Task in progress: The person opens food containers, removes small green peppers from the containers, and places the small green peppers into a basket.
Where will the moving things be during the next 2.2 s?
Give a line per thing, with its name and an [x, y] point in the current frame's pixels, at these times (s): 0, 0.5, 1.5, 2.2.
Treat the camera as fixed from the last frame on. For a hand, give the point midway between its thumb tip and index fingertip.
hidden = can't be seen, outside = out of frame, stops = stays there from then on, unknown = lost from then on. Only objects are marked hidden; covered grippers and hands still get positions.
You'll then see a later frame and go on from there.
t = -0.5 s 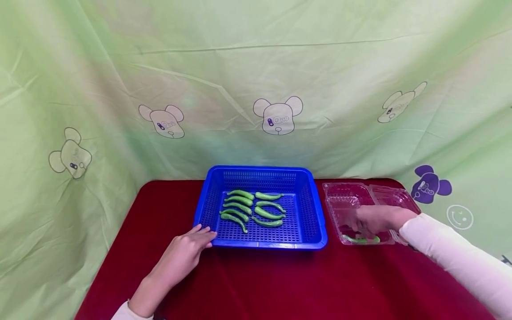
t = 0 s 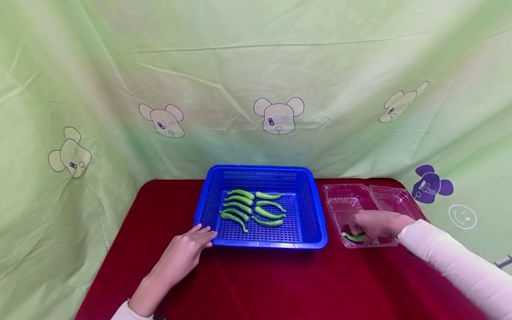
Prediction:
small green pepper: [356, 238] [352, 227] [289, 187] hidden
right hand: [373, 239] [370, 231] [304, 192] unknown

